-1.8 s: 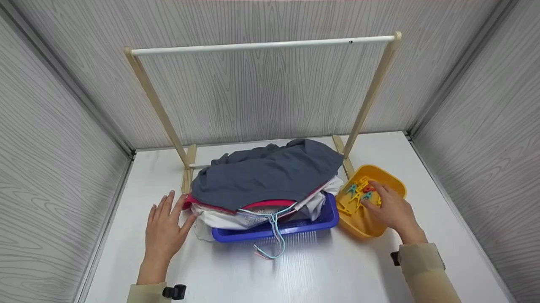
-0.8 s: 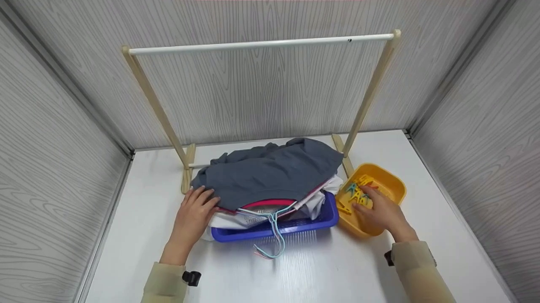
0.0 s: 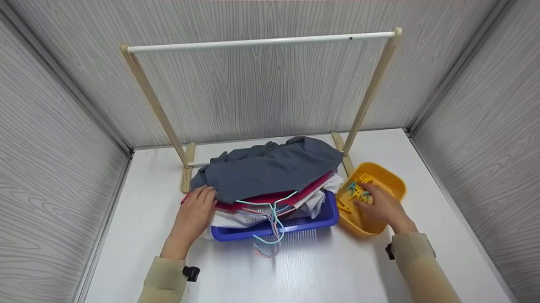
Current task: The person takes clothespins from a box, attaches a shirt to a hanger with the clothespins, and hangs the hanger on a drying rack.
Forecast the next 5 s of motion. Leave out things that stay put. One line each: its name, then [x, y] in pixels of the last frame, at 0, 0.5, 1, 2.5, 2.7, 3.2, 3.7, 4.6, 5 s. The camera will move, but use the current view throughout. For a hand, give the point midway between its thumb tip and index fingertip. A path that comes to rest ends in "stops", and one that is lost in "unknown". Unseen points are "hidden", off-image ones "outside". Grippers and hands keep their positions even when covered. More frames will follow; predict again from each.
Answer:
dark gray shirt on a teal hanger: [266, 172] [266, 165] [267, 158] [269, 158] [268, 159] stops
left hand: [212, 193] [212, 184] [203, 177] [192, 167] [193, 169] [194, 172] stops
right hand: [352, 188] [356, 183] [357, 180] [357, 181] [356, 179] [356, 181] [357, 182] [361, 179] [361, 180]

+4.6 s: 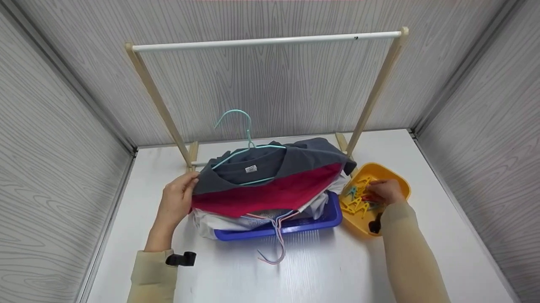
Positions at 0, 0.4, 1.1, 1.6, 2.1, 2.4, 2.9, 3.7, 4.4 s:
dark gray shirt on a teal hanger: [271, 162] [272, 162] [272, 163] [272, 164] [272, 163] [272, 164] [272, 163] [272, 159] [286, 161]
yellow clothespin: hidden hidden [372, 181] [367, 180] [360, 173] [346, 170] [311, 176] [261, 182] [231, 178]
right hand: [364, 180] [365, 181] [369, 175] [369, 168] [361, 163] [347, 163] [312, 168] [263, 176] [230, 171]

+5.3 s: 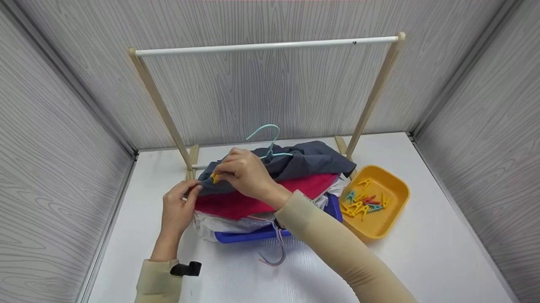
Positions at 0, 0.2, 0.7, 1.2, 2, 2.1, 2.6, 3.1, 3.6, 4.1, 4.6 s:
right hand: [211, 171] [210, 173] [209, 175] [211, 178] [258, 183] [269, 182] [328, 163] [364, 157] [367, 175] [362, 182] [360, 186]

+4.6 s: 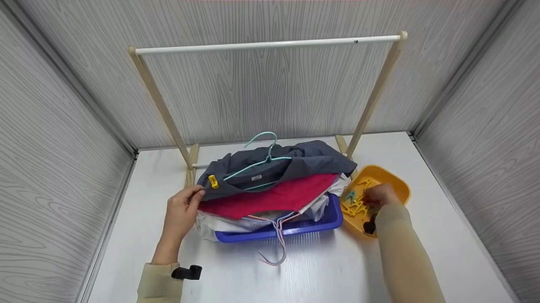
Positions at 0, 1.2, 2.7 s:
yellow clothespin: hidden [367, 188] [349, 158]
right hand: [360, 186] [369, 179] [355, 148]

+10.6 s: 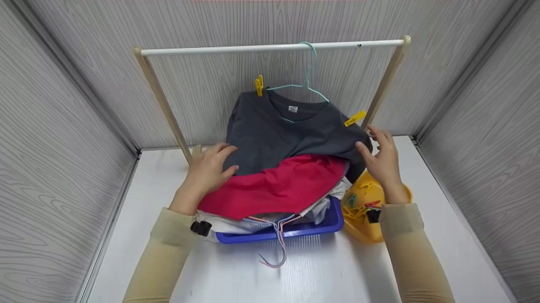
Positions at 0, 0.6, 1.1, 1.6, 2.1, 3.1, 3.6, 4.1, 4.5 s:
red shirt on a blue hanger: [273, 189] [273, 189] [273, 189] [273, 189] [273, 189] [273, 178] stops
left hand: [234, 154] [220, 183] [212, 204] [211, 205] [210, 203] [203, 192] [201, 188] [196, 178] [198, 179]
right hand: [359, 130] [348, 153] [338, 172] [341, 180] [345, 184] [360, 184] [358, 184] [360, 186] [361, 189]

